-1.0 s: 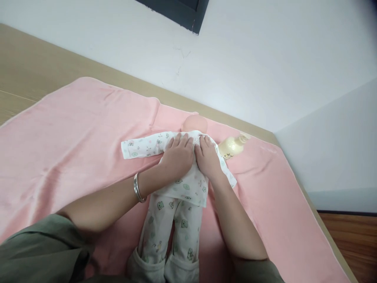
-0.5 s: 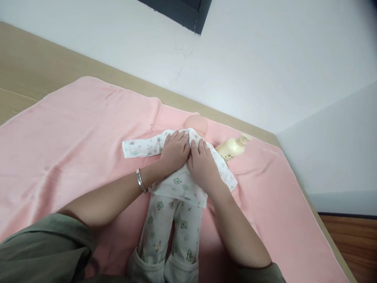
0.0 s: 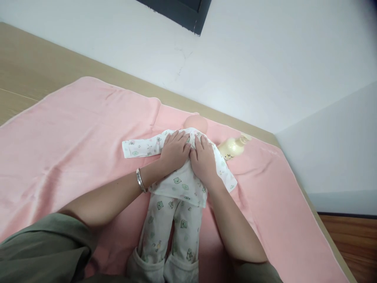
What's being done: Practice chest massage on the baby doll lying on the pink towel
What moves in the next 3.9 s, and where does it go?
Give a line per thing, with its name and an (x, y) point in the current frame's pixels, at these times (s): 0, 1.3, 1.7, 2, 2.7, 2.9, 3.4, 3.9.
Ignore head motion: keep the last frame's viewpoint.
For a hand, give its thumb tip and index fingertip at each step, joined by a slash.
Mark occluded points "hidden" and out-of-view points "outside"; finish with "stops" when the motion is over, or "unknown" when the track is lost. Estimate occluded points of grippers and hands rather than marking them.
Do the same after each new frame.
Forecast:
left hand: (187, 143)/(189, 135) (186, 143)/(186, 135) (187, 145)/(188, 142) (187, 144)/(187, 143) (188, 148)/(188, 147) (188, 155)/(192, 149) (185, 144)/(186, 135) (186, 144)/(189, 140)
right hand: (194, 148)/(194, 136) (191, 154)/(192, 140) (193, 153)/(196, 141) (196, 154)/(193, 144) (195, 153)/(193, 142) (197, 148)/(197, 137) (188, 156)/(191, 140) (188, 155)/(192, 140)

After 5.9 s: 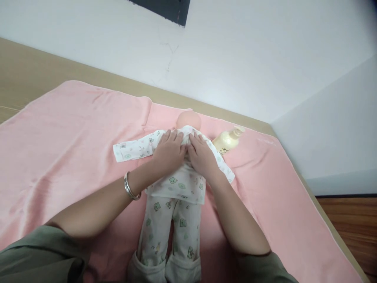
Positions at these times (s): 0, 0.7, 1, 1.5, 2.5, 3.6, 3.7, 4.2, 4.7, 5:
left hand: (183, 144)/(183, 136) (184, 146)/(183, 135) (182, 143)/(185, 135) (186, 148)/(188, 137) (179, 140)/(180, 132) (179, 140)/(180, 132) (180, 140)/(180, 132) (179, 140)/(180, 133) (205, 146)/(208, 136) (218, 117)/(232, 118)
right hand: (189, 144)/(188, 136) (190, 144)/(191, 134) (187, 151)/(188, 137) (191, 143)/(193, 134) (185, 149)/(184, 136) (190, 146)/(187, 132) (190, 146)/(188, 131) (182, 153)/(184, 138) (233, 135)/(233, 115) (239, 126)/(243, 110)

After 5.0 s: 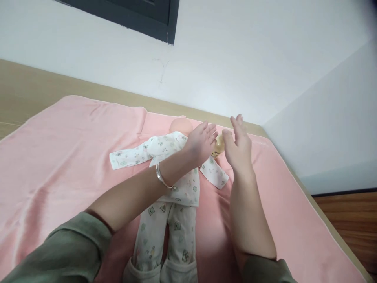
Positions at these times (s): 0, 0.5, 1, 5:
left hand: (205, 124)/(219, 123) (204, 123)/(217, 126) (181, 126)/(193, 125) (163, 124)/(170, 88)
right hand: (224, 130)/(229, 116) (221, 127)/(212, 134) (222, 129)/(215, 133) unknown

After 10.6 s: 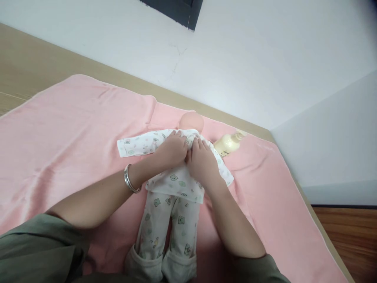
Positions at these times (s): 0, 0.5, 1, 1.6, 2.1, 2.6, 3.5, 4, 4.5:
left hand: (185, 149)/(184, 154) (185, 147)/(186, 139) (184, 142)/(183, 137) (186, 142)/(182, 132) (186, 149)/(186, 137) (184, 144)/(181, 133) (185, 147)/(185, 136) (186, 152)/(185, 142) unknown
right hand: (190, 150)/(193, 139) (195, 143)/(191, 142) (187, 152)/(191, 141) (191, 143)/(193, 134) (190, 145)/(193, 134) (193, 145)/(191, 138) (194, 144)/(191, 142) (196, 143)/(193, 143) (191, 149)/(190, 152)

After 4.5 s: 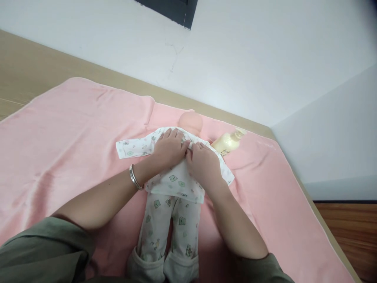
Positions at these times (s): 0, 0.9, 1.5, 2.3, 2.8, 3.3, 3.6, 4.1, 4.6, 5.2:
right hand: (191, 149)/(190, 152) (193, 144)/(193, 140) (190, 152)/(191, 142) (192, 148)/(189, 151) (195, 145)/(191, 141) (194, 145)/(188, 145) (195, 145)/(189, 144) (194, 146)/(192, 139) (191, 146)/(190, 145) (189, 147)/(189, 145)

